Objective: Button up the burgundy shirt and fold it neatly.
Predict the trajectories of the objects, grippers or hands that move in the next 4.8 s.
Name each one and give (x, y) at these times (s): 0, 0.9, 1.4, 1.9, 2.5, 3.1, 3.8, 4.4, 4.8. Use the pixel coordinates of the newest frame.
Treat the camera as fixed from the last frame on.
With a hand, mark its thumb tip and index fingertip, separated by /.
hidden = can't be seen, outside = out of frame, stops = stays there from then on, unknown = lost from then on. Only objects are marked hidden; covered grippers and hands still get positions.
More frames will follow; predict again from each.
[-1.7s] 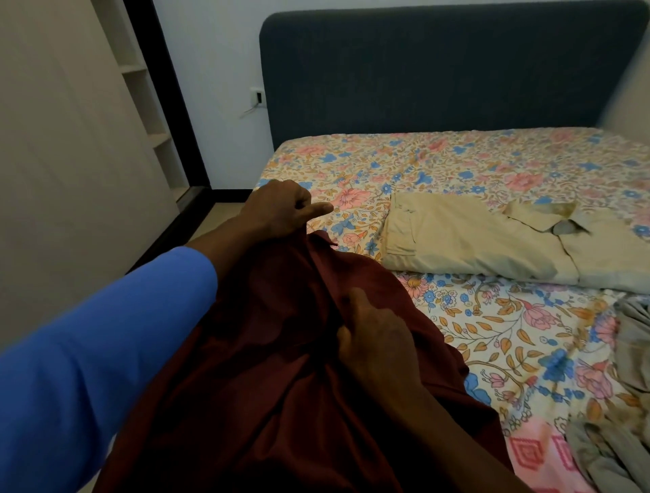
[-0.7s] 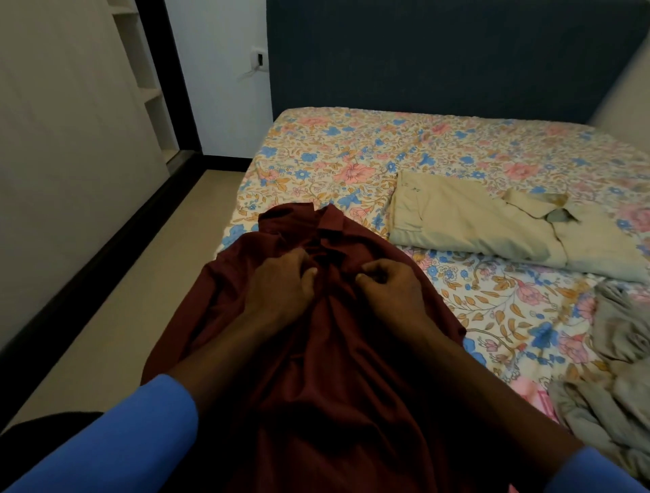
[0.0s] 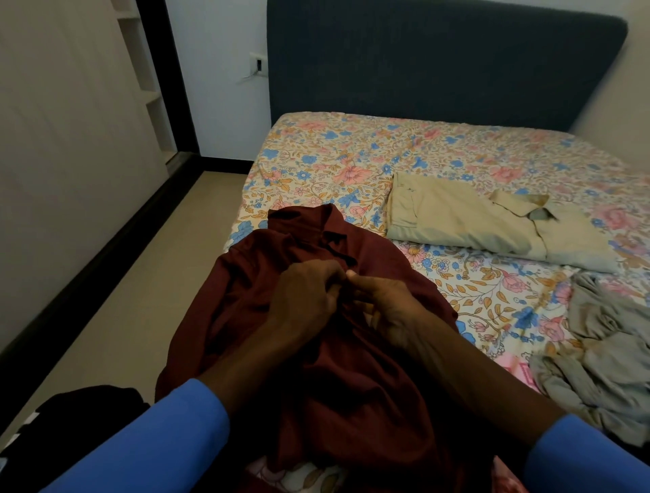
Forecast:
burgundy button-up shirt: (330, 351) (330, 352) (329, 351) (329, 350) (330, 349) (332, 347) (336, 342) (347, 323) (343, 329)
left hand: (342, 280)/(348, 277) (342, 278)/(345, 268) (345, 280)/(342, 279) (342, 280)/(343, 279) (348, 266)/(354, 273) (349, 266)/(350, 264) (340, 198)/(343, 195) (356, 264)/(351, 257) (367, 261)/(359, 268)
right hand: (347, 277)/(340, 285) (347, 278)/(346, 277) (347, 283)/(347, 279) (350, 282)/(348, 276) (359, 270)/(355, 268) (356, 259)/(359, 256) (360, 255)/(366, 247) (378, 257)/(376, 261) (384, 272)/(385, 277)

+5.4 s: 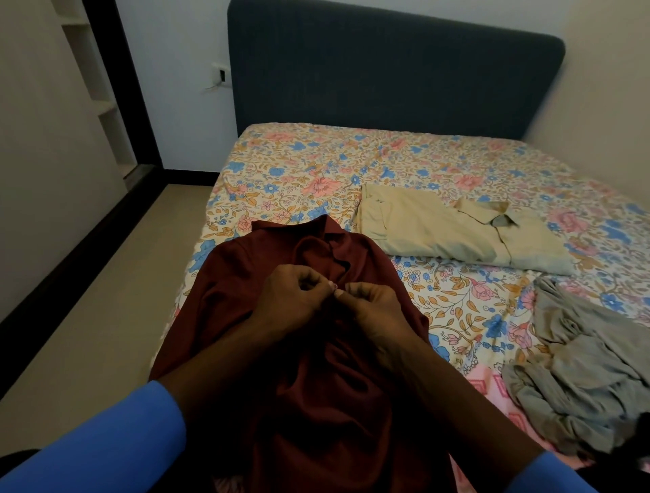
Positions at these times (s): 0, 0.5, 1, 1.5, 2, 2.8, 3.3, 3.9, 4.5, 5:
burgundy button-up shirt: (315, 361) (312, 360) (311, 363) (311, 360) (311, 358) (322, 297) (330, 303) (327, 310) (315, 317) (315, 323)
left hand: (332, 281)/(330, 290) (326, 284)/(326, 292) (335, 286)/(338, 295) (339, 281)/(345, 289) (334, 280)/(333, 286) (338, 173)/(333, 173) (344, 256)/(337, 252) (353, 251)/(352, 244) (324, 274)/(324, 268) (323, 274)/(322, 268)
right hand: (336, 292)/(331, 296) (333, 295)/(334, 289) (342, 293)/(341, 286) (353, 279)/(345, 278) (342, 274)/(335, 285) (358, 254)/(355, 249) (384, 267)/(380, 264) (344, 258)/(340, 260) (326, 277)/(327, 273) (327, 281)/(328, 275)

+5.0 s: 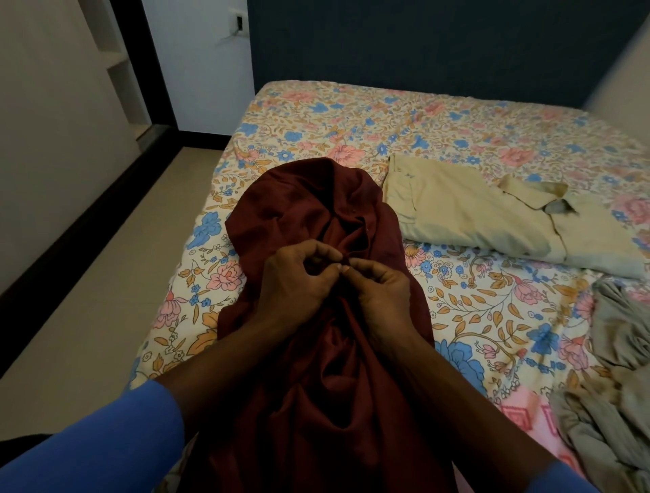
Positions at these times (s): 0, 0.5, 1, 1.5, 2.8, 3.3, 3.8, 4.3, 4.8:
left hand: (338, 264)/(337, 257) (326, 264)/(333, 255) (326, 258)/(333, 251) (331, 261)/(339, 254) (336, 260)/(338, 247) (339, 265)/(346, 254) (342, 255)/(351, 252) (344, 259)/(344, 249) (346, 261)/(343, 244)
right hand: (342, 272)/(343, 264) (340, 270)/(341, 265) (344, 265)/(338, 254) (347, 260)/(341, 259) (345, 258)/(346, 251) (353, 267)/(349, 261) (356, 255)/(355, 255) (354, 254)/(352, 250) (358, 255)/(349, 259)

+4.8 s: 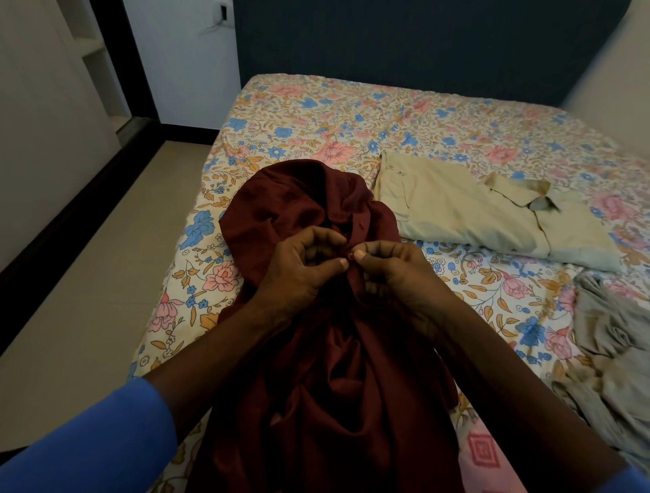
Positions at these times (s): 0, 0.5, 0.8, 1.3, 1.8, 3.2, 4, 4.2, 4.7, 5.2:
burgundy button-up shirt: (330, 322) (329, 321) (333, 332) (345, 369) (332, 377) (332, 362) (333, 354) (336, 355) (328, 331) (320, 257)
left hand: (345, 260)/(341, 243) (350, 281)/(340, 253) (307, 240)/(314, 224) (345, 261)/(349, 262) (320, 255)/(322, 276) (348, 277)/(363, 296) (353, 293)/(357, 289) (365, 294)/(370, 298) (349, 198)/(331, 153) (336, 76)/(319, 68)
right hand: (357, 254)/(347, 258) (380, 236)/(370, 241) (405, 225)/(395, 233) (429, 270)/(435, 270) (396, 334)/(404, 351) (372, 294)/(369, 287) (369, 287)/(368, 284) (380, 276)/(370, 291) (356, 263)/(356, 263) (367, 254)/(370, 235)

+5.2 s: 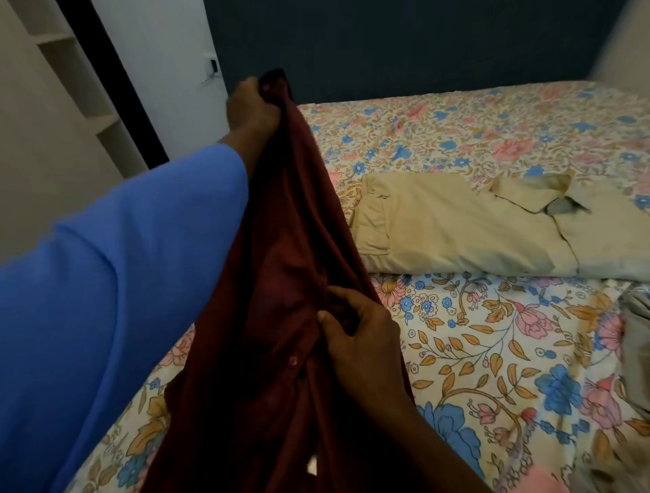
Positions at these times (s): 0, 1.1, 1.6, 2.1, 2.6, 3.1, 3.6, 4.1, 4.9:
burgundy button-up shirt: (284, 310) (285, 379) (268, 385) (272, 377) (275, 376) (277, 371) (276, 365) (272, 371) (270, 381)
left hand: (284, 111)/(268, 106) (264, 300)/(262, 300) (299, 347)/(304, 340) (305, 352)/(304, 350) (306, 352)/(303, 347) (300, 353)/(303, 348) (309, 375)/(310, 345) (298, 354)/(296, 341) (254, 309)/(250, 291)
right hand: (324, 308)/(327, 284) (354, 350)/(351, 335) (310, 356)/(308, 348) (317, 350)/(307, 359) (317, 354)/(308, 343) (309, 354)/(306, 341) (316, 358)/(314, 346) (311, 345)/(301, 343) (342, 326)/(358, 360)

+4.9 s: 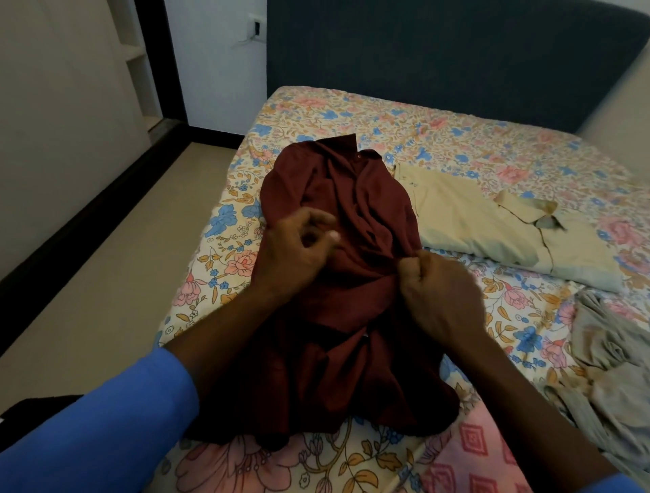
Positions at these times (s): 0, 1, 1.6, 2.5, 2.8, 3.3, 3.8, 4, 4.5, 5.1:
burgundy button-up shirt: (340, 290) (310, 243) (305, 224) outside outside outside outside (596, 279) (543, 250) (503, 260)
left hand: (334, 235)/(331, 222) (215, 188)/(193, 166) (206, 166)/(214, 161) unknown
right hand: (409, 255)/(411, 283) (271, 183)/(264, 169) (266, 136)/(251, 137) unknown

